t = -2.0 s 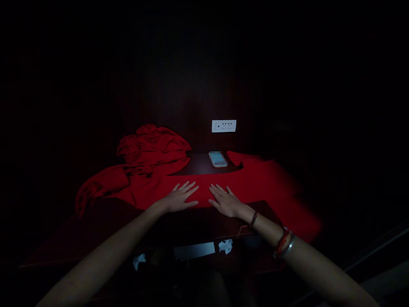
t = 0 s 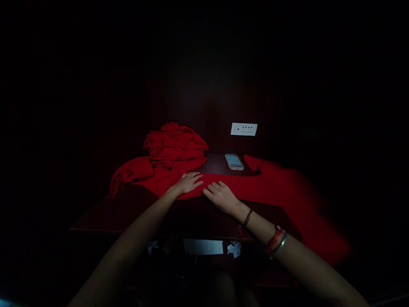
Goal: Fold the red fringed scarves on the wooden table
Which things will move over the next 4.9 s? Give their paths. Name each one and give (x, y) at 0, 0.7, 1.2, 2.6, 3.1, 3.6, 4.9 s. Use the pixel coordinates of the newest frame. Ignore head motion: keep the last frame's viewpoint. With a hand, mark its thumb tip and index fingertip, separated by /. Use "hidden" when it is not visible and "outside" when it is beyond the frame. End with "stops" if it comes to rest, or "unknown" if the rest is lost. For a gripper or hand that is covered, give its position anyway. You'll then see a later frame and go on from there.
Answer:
red fringed scarf: (216, 181) (219, 178) (260, 170) (238, 188) (231, 185) stops
left hand: (202, 182)/(203, 176) (212, 163)/(212, 164) (272, 142)/(274, 139) (149, 150)/(153, 141) (198, 193)/(199, 179) (169, 187)/(173, 175) (244, 197)/(244, 196)
right hand: (208, 195)/(204, 193) (224, 192)/(221, 191) (320, 178)/(316, 176) (275, 199)/(270, 197) (277, 190)/(273, 190) (273, 192)/(270, 192) (273, 199)/(272, 201)

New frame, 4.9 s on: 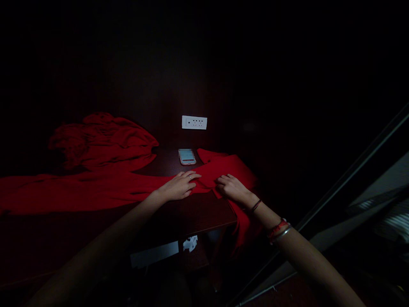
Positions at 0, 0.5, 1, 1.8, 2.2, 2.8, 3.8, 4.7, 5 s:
red fringed scarf: (179, 182) (171, 184) (176, 183) (176, 186) (176, 185) (181, 188) (185, 183) (176, 185) (177, 185)
left hand: (192, 191)/(193, 190) (196, 188)/(197, 189) (194, 195)/(194, 196) (194, 187)/(197, 188) (194, 189)/(196, 190) (197, 185)/(196, 188) (220, 179)/(220, 169) (211, 181)/(211, 180) (203, 193)/(201, 185)
right hand: (219, 187)/(219, 189) (227, 186)/(223, 184) (230, 196)/(227, 190) (240, 184)/(236, 185) (236, 188)/(232, 183) (238, 177)/(234, 177) (238, 190)/(233, 188) (241, 186)/(235, 186) (213, 183)/(210, 171)

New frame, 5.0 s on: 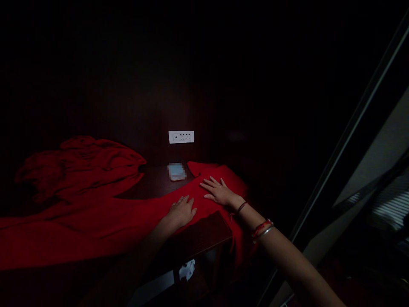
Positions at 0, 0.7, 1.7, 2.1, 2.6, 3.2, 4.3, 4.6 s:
red fringed scarf: (166, 205) (168, 200) (168, 204) (169, 204) (170, 202) (170, 202) (172, 181) (173, 204)
left hand: (195, 210)/(193, 200) (188, 220)/(185, 213) (194, 219)/(194, 220) (194, 223)/(194, 221) (184, 217)/(192, 214) (180, 207)/(185, 203) (132, 174)/(148, 173) (127, 215)/(141, 214)
right hand: (204, 197)/(200, 184) (203, 191)/(201, 181) (222, 205)/(223, 206) (223, 209)/(224, 209) (221, 210)/(219, 206) (222, 194)/(216, 189) (223, 195)/(220, 194) (220, 207)/(218, 208)

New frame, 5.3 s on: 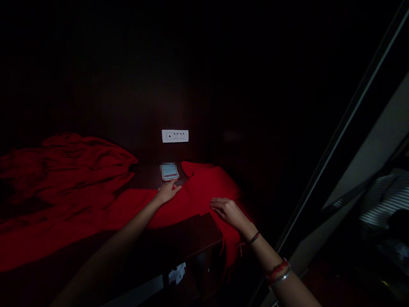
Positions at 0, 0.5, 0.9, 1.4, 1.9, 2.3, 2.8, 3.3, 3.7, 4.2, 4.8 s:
red fringed scarf: (171, 207) (170, 204) (165, 200) (163, 200) (170, 201) (144, 207) (137, 205) (135, 200) (135, 196) (136, 197) (145, 200)
left hand: (180, 186)/(179, 180) (175, 179)/(177, 180) (202, 202)/(203, 187) (202, 210)/(202, 194) (159, 215)/(162, 202) (110, 187)/(116, 183) (85, 211)/(90, 204) (98, 211)/(100, 185) (58, 215)/(63, 188) (98, 200)/(102, 177) (115, 204)/(116, 204)
right hand: (213, 208)/(207, 207) (212, 209)/(207, 207) (220, 195)/(219, 188) (225, 190)/(232, 182) (213, 197)/(216, 187) (144, 183)/(146, 178) (156, 192)/(156, 191) (152, 190)/(153, 184) (156, 200)/(149, 201) (160, 192)/(159, 185) (174, 186)/(168, 182)

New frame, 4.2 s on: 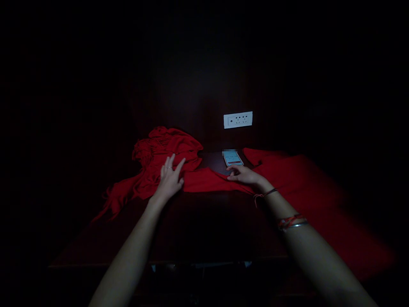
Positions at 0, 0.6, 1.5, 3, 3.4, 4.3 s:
red fringed scarf: (208, 181) (216, 184) (216, 182) (224, 188) (225, 195) (231, 196)
left hand: (183, 179)/(184, 161) (194, 184)/(194, 184) (190, 175)/(190, 167) (193, 181)/(191, 183) (191, 198)/(190, 196) (212, 202)/(218, 196)
right hand: (228, 179)/(226, 172) (242, 174)/(235, 170) (236, 174)/(232, 171) (261, 191)/(260, 187) (271, 194)/(271, 200) (252, 215)/(247, 205)

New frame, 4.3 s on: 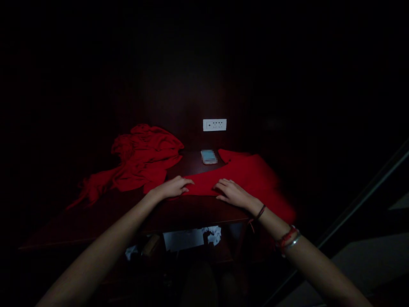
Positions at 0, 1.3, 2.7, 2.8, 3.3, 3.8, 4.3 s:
red fringed scarf: (203, 183) (204, 178) (205, 181) (205, 182) (205, 186) (208, 192) (208, 190)
left hand: (188, 189)/(193, 185) (197, 183)/(197, 184) (200, 206)/(200, 206) (202, 207)/(204, 205) (189, 194)/(195, 192) (212, 185)/(212, 187) (209, 183)/(207, 185)
right hand: (218, 196)/(215, 190) (213, 184)/(211, 179) unknown

